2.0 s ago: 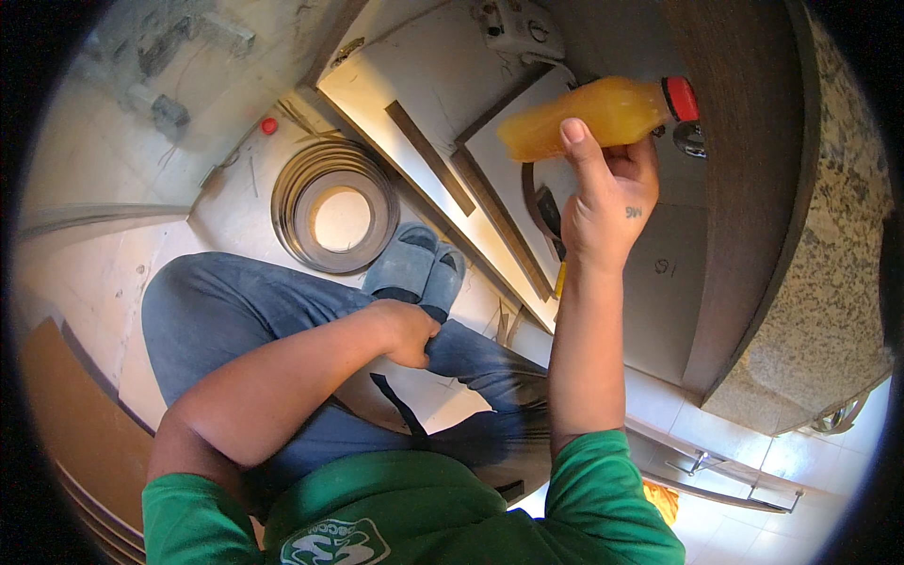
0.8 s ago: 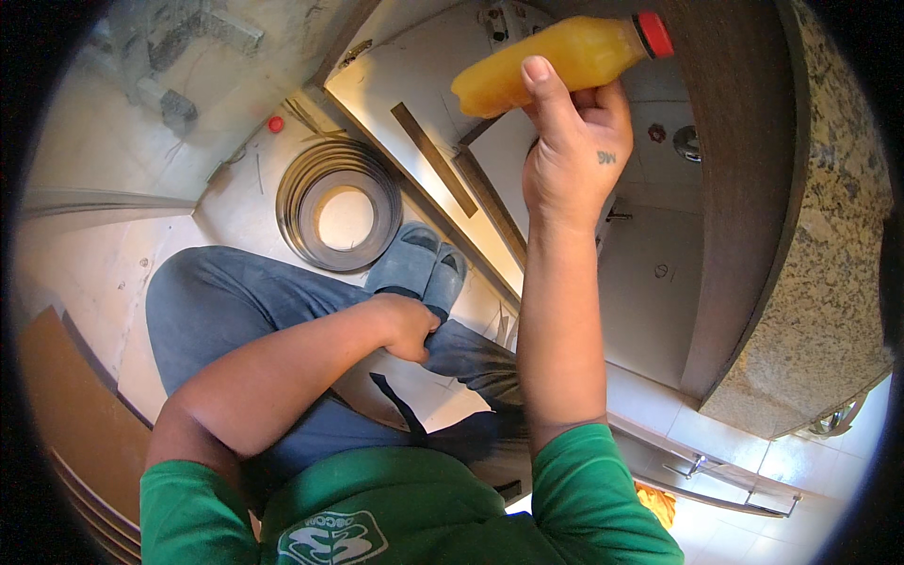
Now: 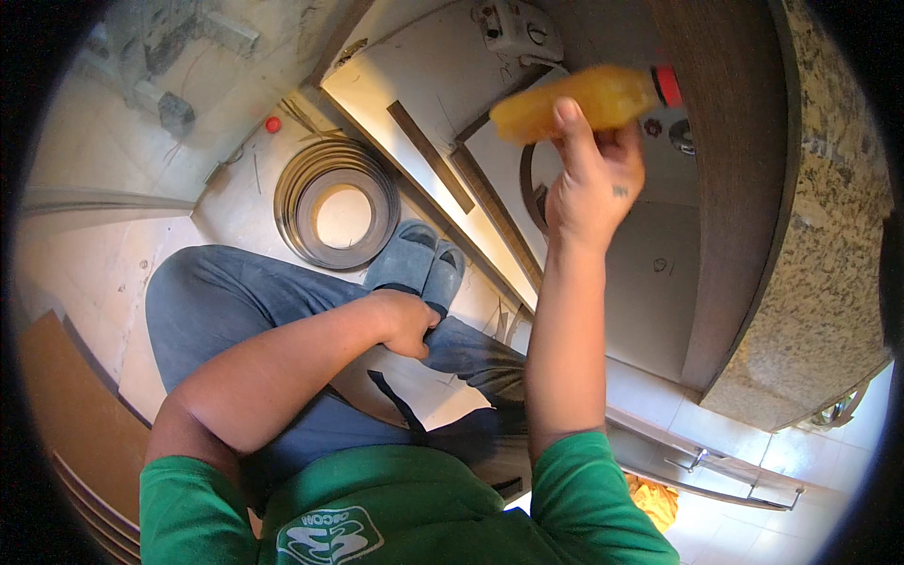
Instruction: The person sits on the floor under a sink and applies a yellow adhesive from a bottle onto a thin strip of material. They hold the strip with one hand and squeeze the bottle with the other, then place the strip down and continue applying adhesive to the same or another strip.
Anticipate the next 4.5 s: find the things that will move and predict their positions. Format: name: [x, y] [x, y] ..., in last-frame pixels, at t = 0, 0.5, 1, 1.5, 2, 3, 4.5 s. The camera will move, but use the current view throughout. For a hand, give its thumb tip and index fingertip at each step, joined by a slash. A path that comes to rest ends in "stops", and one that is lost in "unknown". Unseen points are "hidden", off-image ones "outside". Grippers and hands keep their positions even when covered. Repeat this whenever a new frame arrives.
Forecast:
yellow glue bottle with red cap: [585, 102] [543, 41] [541, 55] [594, 179] [562, 307] [602, 323] [605, 321]
right hand: [562, 97]/[588, 87] [523, 48]/[541, 35] [523, 63]/[542, 50] [583, 185]/[594, 171] [549, 320]/[550, 300] [595, 352]/[603, 316] [591, 352]/[607, 321]

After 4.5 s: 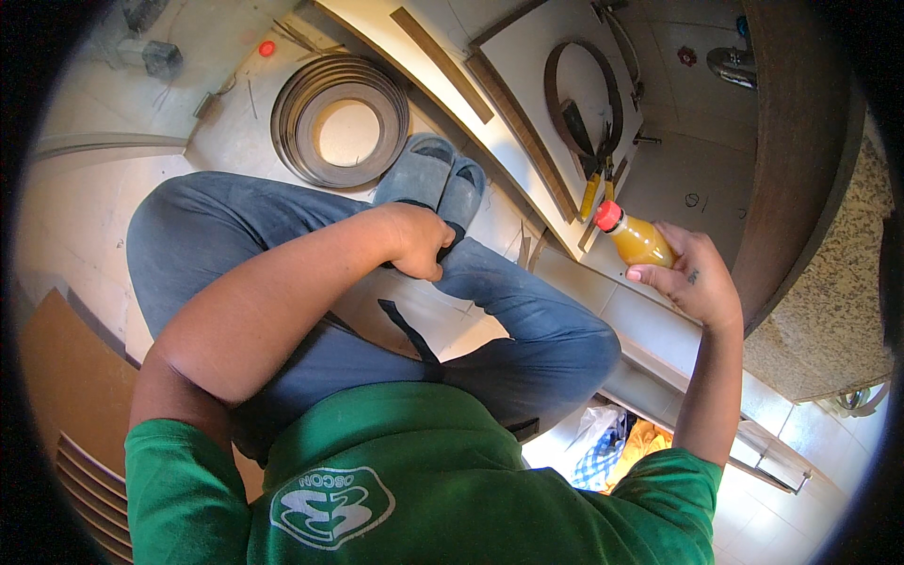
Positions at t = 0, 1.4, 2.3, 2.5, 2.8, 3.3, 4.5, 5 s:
yellow glue bottle with red cap: [641, 244] [624, 109] [655, 68] [651, 55] [648, 57] [647, 57] [621, 20] [644, 59]
right hand: [626, 278]/[643, 245] [612, 116]/[632, 89] [639, 61]/[672, 52] [634, 50]/[664, 41] [641, 45]/[664, 38] [644, 41]/[661, 39] [622, 7]/[631, 1] [649, 40]/[660, 36]

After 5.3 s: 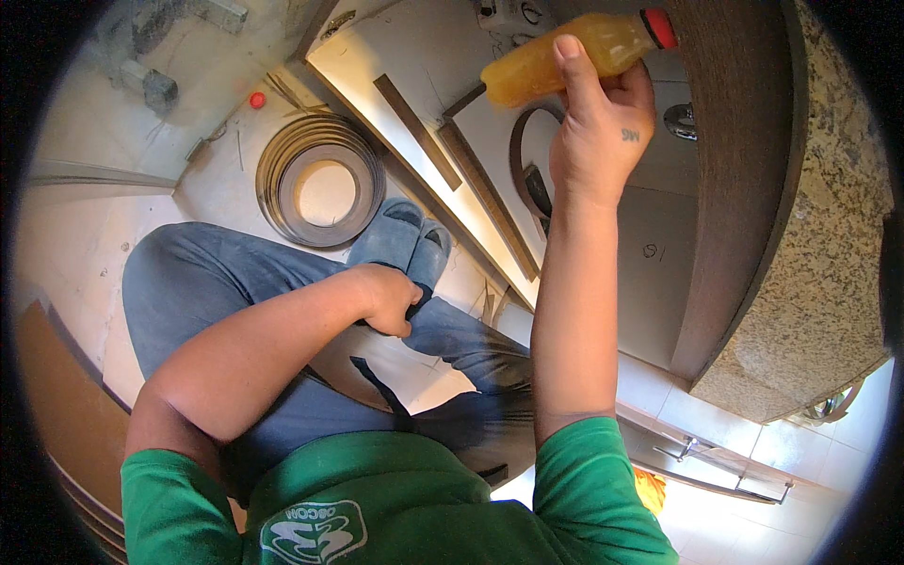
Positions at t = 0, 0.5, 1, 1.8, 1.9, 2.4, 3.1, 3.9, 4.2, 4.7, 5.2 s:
yellow glue bottle with red cap: [576, 55] [560, 54] [599, 138] [608, 146] [614, 154] [593, 127] [559, 69] [541, 240] [557, 308] [579, 311] [598, 313]
right hand: [565, 46]/[589, 34] [549, 45]/[565, 38] [606, 125]/[619, 116] [592, 137]/[611, 124] [595, 143]/[617, 129] [584, 116]/[603, 106] [543, 57]/[558, 53] [540, 231]/[521, 217] [547, 337]/[562, 302] [584, 352]/[600, 317] [601, 347]/[616, 318]

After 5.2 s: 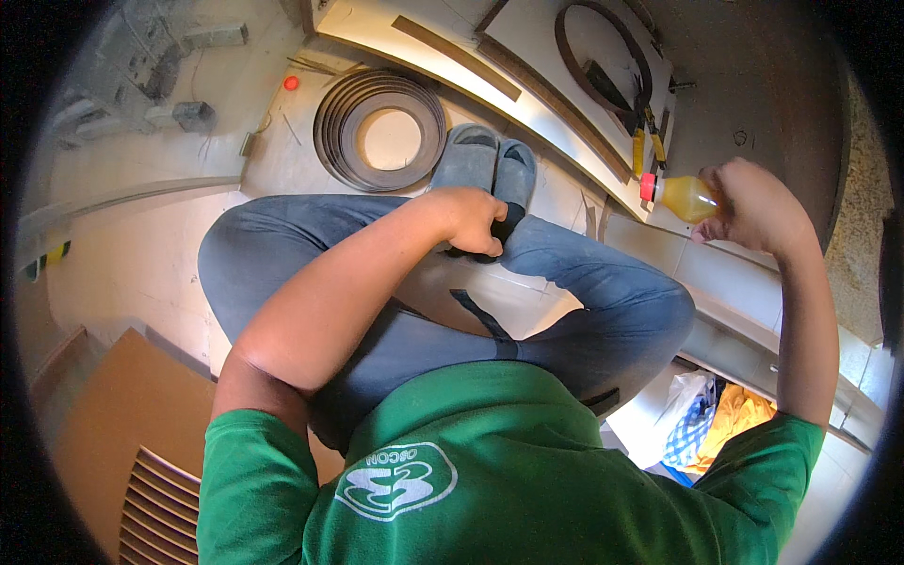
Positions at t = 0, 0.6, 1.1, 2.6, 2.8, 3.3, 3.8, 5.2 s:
yellow glue bottle with red cap: [694, 199] [703, 197] [706, 195] [656, 31] [662, 30] [645, 18] outside outside
right hand: [704, 239]/[715, 204] [706, 239]/[719, 202] [708, 237]/[719, 197] [633, 30]/[654, 19] [637, 27]/[657, 16] [627, 14]/[639, 4] outside outside

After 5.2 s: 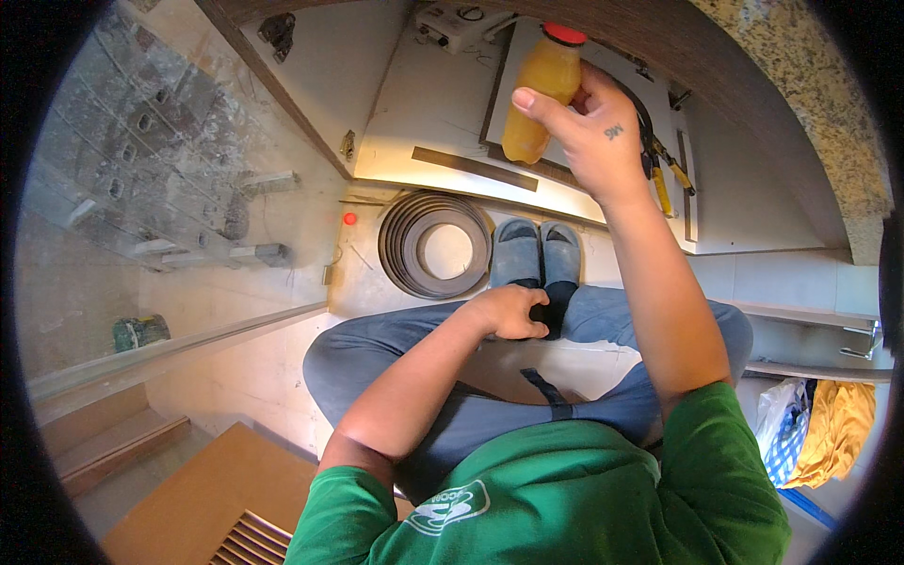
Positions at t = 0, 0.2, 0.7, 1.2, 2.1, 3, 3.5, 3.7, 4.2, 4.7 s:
yellow glue bottle with red cap: [542, 90] [503, 78] [568, 96] [583, 93] [569, 96] [464, 58] [582, 91] [531, 70] [617, 112] [599, 107]
right hand: [516, 96]/[530, 81] [475, 89]/[496, 69] [538, 101]/[550, 83] [561, 99]/[575, 79] [555, 105]/[563, 91] [434, 70]/[457, 41] [556, 87]/[570, 66] [515, 77]/[532, 57] [597, 109]/[610, 90] [574, 103]/[584, 88]

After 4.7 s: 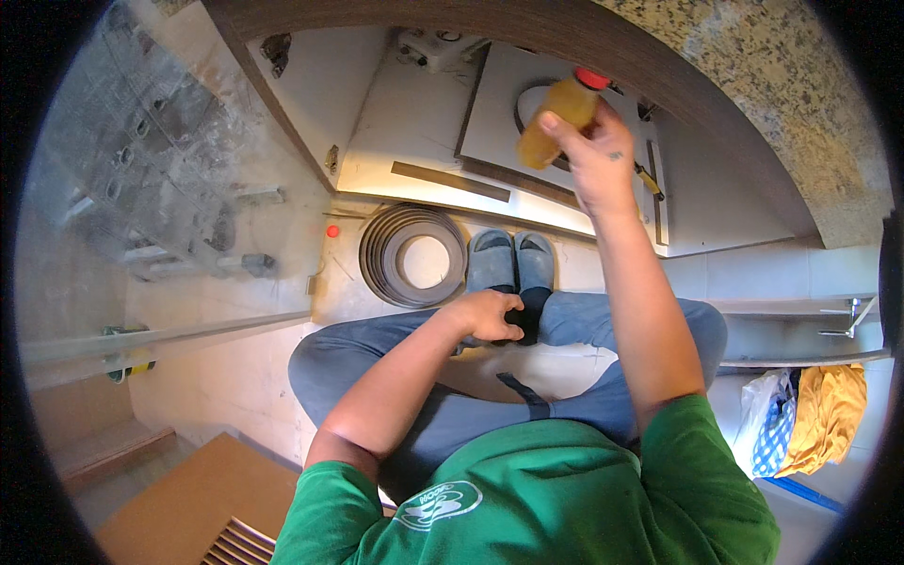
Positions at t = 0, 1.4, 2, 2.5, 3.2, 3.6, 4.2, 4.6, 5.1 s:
yellow glue bottle with red cap: [561, 117] [589, 146] [514, 123] [418, 141] [652, 252] [665, 243] [684, 235] [689, 235] [701, 226]
right hand: [537, 115]/[548, 101] [578, 141]/[584, 129] [492, 123]/[502, 111] [400, 144]/[406, 128] [668, 289]/[678, 255] [687, 275]/[691, 243] [705, 266]/[706, 234] [706, 267]/[705, 234] [710, 261]/[712, 224]

